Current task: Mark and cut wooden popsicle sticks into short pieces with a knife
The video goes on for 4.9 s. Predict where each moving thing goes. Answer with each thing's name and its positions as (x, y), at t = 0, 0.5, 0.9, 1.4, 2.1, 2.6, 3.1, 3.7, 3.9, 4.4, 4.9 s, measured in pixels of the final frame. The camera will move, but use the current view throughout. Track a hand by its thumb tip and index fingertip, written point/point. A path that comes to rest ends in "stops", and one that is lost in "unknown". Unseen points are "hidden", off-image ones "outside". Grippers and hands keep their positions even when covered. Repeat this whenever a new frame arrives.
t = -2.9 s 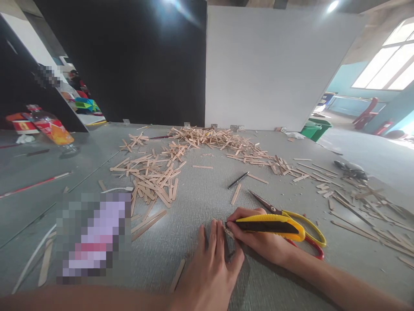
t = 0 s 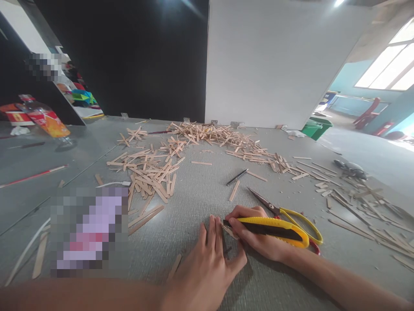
yellow and black utility knife: (270, 229) (271, 235) (273, 236) (274, 238) (280, 224) (278, 227) (278, 228) (278, 228) (278, 227) (274, 225) (276, 224)
wooden popsicle stick: (230, 232) (229, 231) (229, 230) (232, 232) (235, 233) (208, 250) (212, 241) (221, 217) (222, 218) (226, 216) (230, 220)
left hand: (230, 265)/(240, 240) (231, 263)/(236, 242) (230, 261)/(235, 244) (222, 253)/(226, 227) (221, 271)/(230, 250) (217, 271)/(220, 251) (219, 274)/(225, 248) (212, 246)/(225, 226) (215, 249)/(229, 229) (216, 265)/(232, 226) (216, 250)/(232, 225)
right hand: (228, 220)/(230, 230) (229, 224)/(229, 234) (230, 227)/(229, 234) (234, 220)/(232, 226) (241, 204)/(242, 217) (240, 205)/(242, 219) (240, 208)/(240, 220) (238, 209)/(237, 220) (237, 211)/(237, 222) (236, 210)/(236, 221) (235, 213)/(234, 219)

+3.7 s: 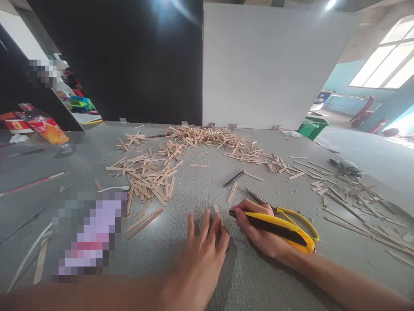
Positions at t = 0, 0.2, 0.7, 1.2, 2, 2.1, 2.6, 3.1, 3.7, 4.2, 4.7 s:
yellow and black utility knife: (274, 227) (273, 226) (270, 224) (271, 223) (266, 222) (266, 222) (265, 221) (265, 222) (266, 224) (267, 226) (269, 226)
wooden popsicle stick: (219, 219) (220, 219) (225, 216) (228, 221) stops
left hand: (211, 247)/(224, 227) (214, 250)/(227, 229) (215, 266)/(230, 227) (215, 251)/(230, 226) (219, 252)/(232, 225) (218, 251)/(232, 225) (221, 250)/(233, 224) (220, 250)/(233, 227) (210, 261)/(239, 231) (209, 257)/(238, 232) (220, 253)/(238, 230)
right hand: (235, 209)/(235, 221) (234, 211)/(235, 222) (233, 211)/(233, 221) (233, 214)/(231, 219) (230, 214)/(227, 221) (230, 214)/(227, 220) (230, 214)/(226, 221) (230, 214)/(227, 222) (229, 214)/(231, 226) (230, 215)/(236, 229) (231, 215)/(239, 231)

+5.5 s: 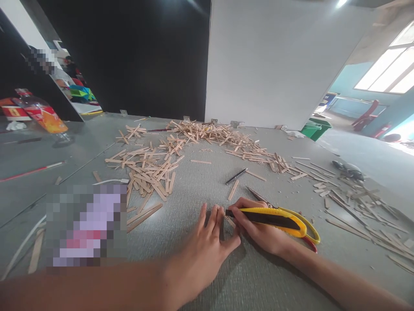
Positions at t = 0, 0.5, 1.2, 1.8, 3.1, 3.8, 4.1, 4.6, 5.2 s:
yellow and black utility knife: (268, 219) (267, 219) (268, 228) (270, 222) (269, 222) (271, 222) (279, 222) (269, 221) (270, 223)
left hand: (223, 249)/(237, 229) (222, 247)/(238, 226) (220, 247)/(238, 230) (226, 252)/(238, 234) (213, 252)/(234, 230) (215, 245)/(231, 238) (222, 248)/(234, 237) (222, 247)/(237, 235) (219, 247)/(232, 238)
right hand: (231, 208)/(234, 222) (230, 211)/(231, 221) (230, 211)/(243, 226) (233, 210)/(245, 227) (231, 210)/(239, 226) (233, 210)/(246, 226) (236, 208)/(244, 224) (232, 208)/(237, 222) (231, 210)/(240, 225)

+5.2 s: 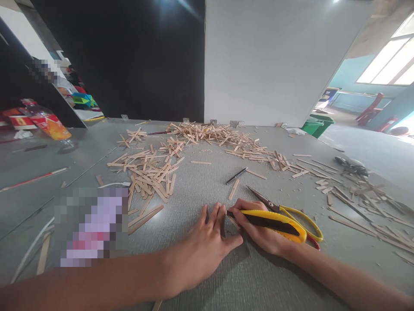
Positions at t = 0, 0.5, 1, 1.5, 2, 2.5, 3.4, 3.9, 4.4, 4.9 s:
left hand: (221, 247)/(234, 238) (221, 247)/(234, 239) (224, 247)/(235, 235) (222, 246)/(239, 231) (220, 246)/(238, 233) (218, 246)/(236, 233) (238, 257)/(233, 237) stops
right hand: (231, 210)/(240, 225) (232, 209)/(246, 225) (233, 205)/(238, 219) (231, 207)/(232, 217) (231, 208)/(232, 218) (231, 206)/(235, 218) (234, 207)/(245, 223) (235, 207)/(245, 223) (232, 208)/(232, 217) (231, 207)/(232, 217)

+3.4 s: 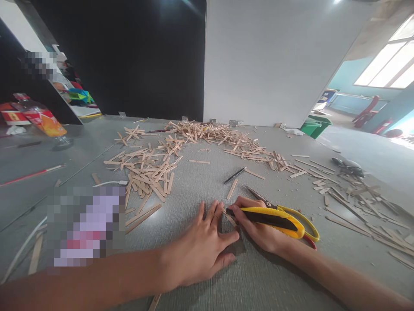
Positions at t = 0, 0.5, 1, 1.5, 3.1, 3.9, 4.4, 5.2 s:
right hand: (232, 207)/(243, 222) (234, 207)/(243, 223) (230, 208)/(230, 217) (229, 207)/(230, 217) (229, 209)/(244, 223) (232, 207)/(237, 221) (229, 206)/(232, 220) (229, 205)/(232, 219)

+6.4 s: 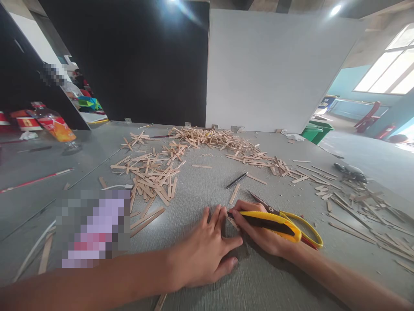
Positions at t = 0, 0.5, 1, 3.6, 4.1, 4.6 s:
yellow and black utility knife: (267, 222) (268, 221) (270, 220) (268, 213) (266, 212) (305, 228)
wooden popsicle stick: (232, 222) (232, 222) (233, 224) (233, 220) (233, 220) (240, 200)
right hand: (231, 211)/(240, 226) (232, 212)/(244, 227) (236, 212)/(249, 227) (237, 211)/(246, 223) (237, 212)/(245, 222) (254, 202)/(242, 206)

